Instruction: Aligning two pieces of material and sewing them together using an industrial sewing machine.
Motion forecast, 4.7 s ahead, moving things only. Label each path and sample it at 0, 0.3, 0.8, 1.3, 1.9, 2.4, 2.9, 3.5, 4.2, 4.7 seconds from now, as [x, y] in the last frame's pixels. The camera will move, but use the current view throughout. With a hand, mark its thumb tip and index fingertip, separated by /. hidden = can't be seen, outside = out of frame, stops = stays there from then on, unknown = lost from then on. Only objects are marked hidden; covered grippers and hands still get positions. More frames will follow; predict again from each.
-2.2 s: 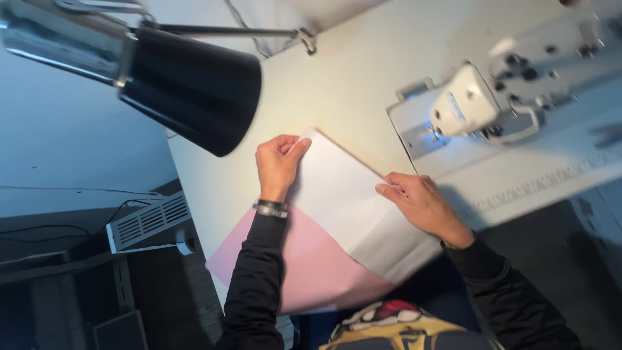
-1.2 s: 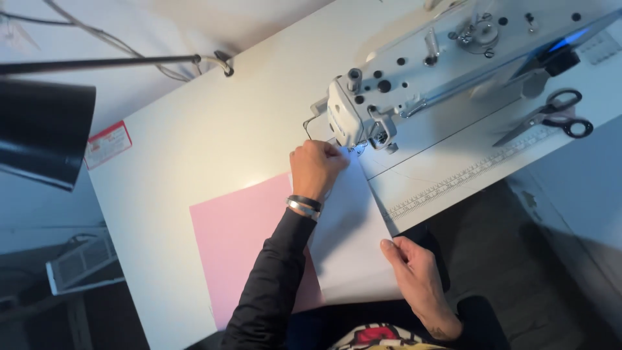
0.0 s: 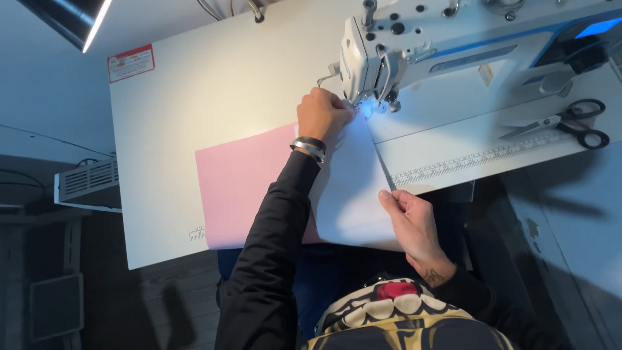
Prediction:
pink fabric sheet: [251, 185] [249, 188] [249, 187] [252, 185] [252, 191] [250, 196] [249, 200] [248, 201] [251, 199] [251, 194]
white and black fabric panel: [352, 183] [352, 186] [351, 183] [353, 187] [349, 192] [354, 198] [353, 200] [352, 201] [353, 201] [351, 196]
right hand: [381, 198]/[380, 211] [383, 197]/[380, 203] [383, 194]/[379, 204] [383, 200]/[377, 212] [383, 228]/[377, 242] [385, 233]/[373, 242] [386, 234]/[372, 241] [385, 232]/[374, 242] [383, 233]/[371, 241] [380, 229]/[368, 237]

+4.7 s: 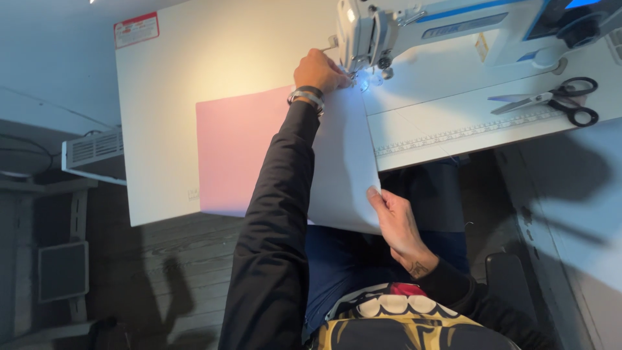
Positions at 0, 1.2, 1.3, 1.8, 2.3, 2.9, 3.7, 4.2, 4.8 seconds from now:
white and black fabric panel: [344, 160] [347, 158] [348, 157] [353, 156] [353, 152] [356, 159] [349, 152] [351, 149] [353, 159]
right hand: [370, 191]/[358, 200] [530, 91]/[544, 72] [528, 97]/[539, 73] [537, 104]/[534, 79] [532, 85]/[549, 50] [390, 206]/[391, 218] [381, 206]/[381, 211] [386, 196]/[392, 189] [383, 231]/[386, 225]

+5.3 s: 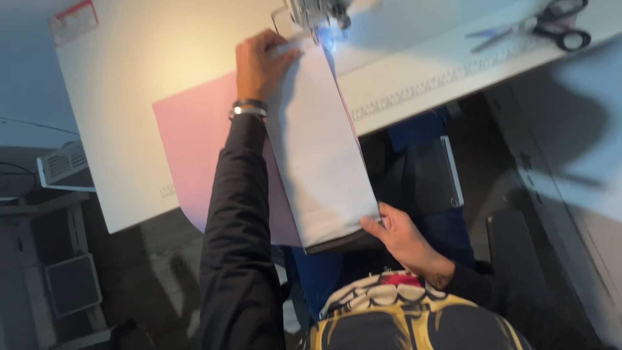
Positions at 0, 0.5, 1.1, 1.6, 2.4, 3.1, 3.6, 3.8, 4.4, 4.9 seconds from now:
white and black fabric panel: [321, 156] [319, 145] [314, 151] [312, 154] [316, 155] [315, 155] [313, 152] [313, 148] [313, 141] [313, 139]
left hand: [297, 53]/[284, 47] [300, 60]/[286, 52] [301, 65]/[285, 60] [314, 61]/[284, 54] [306, 55]/[286, 53] [300, 51]/[291, 47] [290, 42]/[288, 41] [287, 36]/[285, 34] [284, 24]/[284, 22] [281, 21]/[280, 21]
right hand: [364, 221]/[354, 211] [352, 178]/[352, 166] [342, 175]/[332, 188] [339, 179]/[326, 193] [344, 176]/[331, 189] [347, 174]/[336, 189] [345, 170]/[333, 182] stops

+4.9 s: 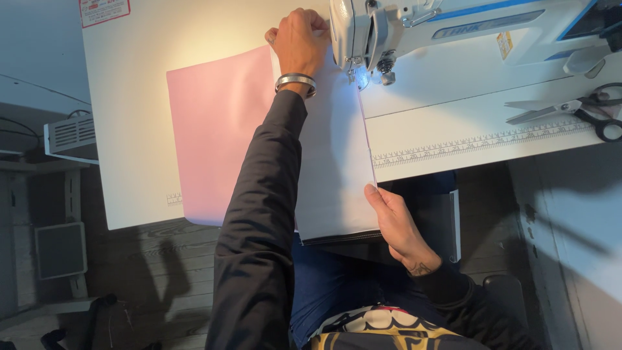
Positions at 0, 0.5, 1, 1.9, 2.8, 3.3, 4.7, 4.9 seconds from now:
white and black fabric panel: [336, 152] [336, 148] [330, 144] [325, 134] [327, 129] [326, 128] [322, 119] [322, 118]
left hand: [323, 33]/[323, 32] [326, 27]/[322, 29] [302, 78]/[281, 39] [278, 121]/[259, 85] [277, 114]/[260, 80] [275, 112]/[258, 79] [272, 107]/[253, 74] [273, 108]/[251, 76]
right hand: [369, 187]/[351, 195] [369, 187]/[353, 197] [373, 185]/[355, 192] [365, 187]/[353, 189] [367, 184]/[353, 189] [367, 186]/[354, 190] [370, 225]/[369, 228] [372, 227]/[373, 231]

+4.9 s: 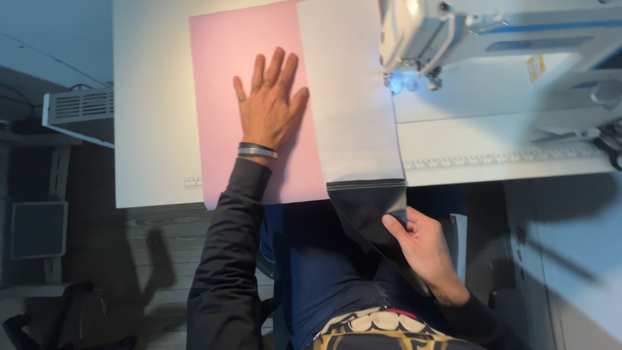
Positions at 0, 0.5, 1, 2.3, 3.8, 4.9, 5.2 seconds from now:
pink fabric sheet: [253, 105] [234, 109] [251, 100] [251, 92] [249, 92] [269, 88] [269, 88]
white and black fabric panel: [354, 107] [353, 104] [364, 103] [361, 107] [360, 87] [359, 102] [354, 101]
left hand: [306, 90]/[290, 54] [301, 92]/[285, 57] [337, 38]/[358, 18] [369, 37]/[366, 53] outside [340, 194]/[332, 189] [353, 215]/[349, 207]
right hand: [388, 221]/[386, 225] [391, 219]/[388, 208] [395, 216]/[393, 206] [404, 212]/[400, 204] [300, 109]/[297, 105] [399, 209]/[418, 180] [382, 206]/[388, 204]

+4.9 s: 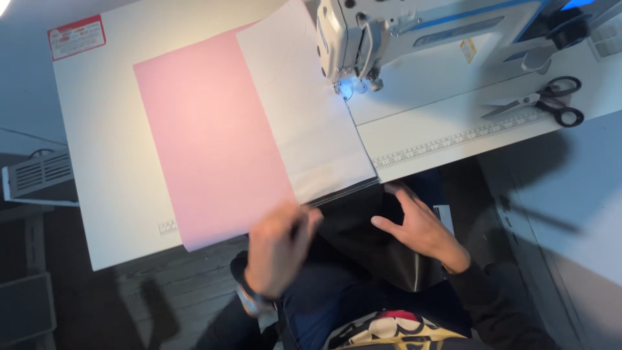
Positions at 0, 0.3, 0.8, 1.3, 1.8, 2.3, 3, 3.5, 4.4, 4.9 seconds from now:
pink fabric sheet: [216, 141] [216, 141] [216, 141] [216, 141] [216, 141] [207, 120] [216, 112] [212, 108] [207, 113] [205, 119]
white and black fabric panel: [316, 122] [310, 121] [307, 133] [311, 127] [304, 125] [300, 123] [304, 114] [299, 110] stops
left hand: [316, 216]/[306, 213] [334, 233]/[329, 225] [288, 242]/[296, 234] [320, 255]/[322, 245] [251, 215]/[224, 189] [217, 170]/[205, 140] [323, 178]/[334, 149] [328, 183]/[344, 155] stops
right hand: [377, 215]/[388, 182] [360, 216]/[367, 211] [354, 275]/[349, 269] [381, 224]/[364, 215] [348, 196]/[335, 196] [337, 196]/[327, 194] [344, 194]/[334, 196] [343, 191]/[334, 195] [354, 177]/[347, 179] [352, 177]/[349, 181]

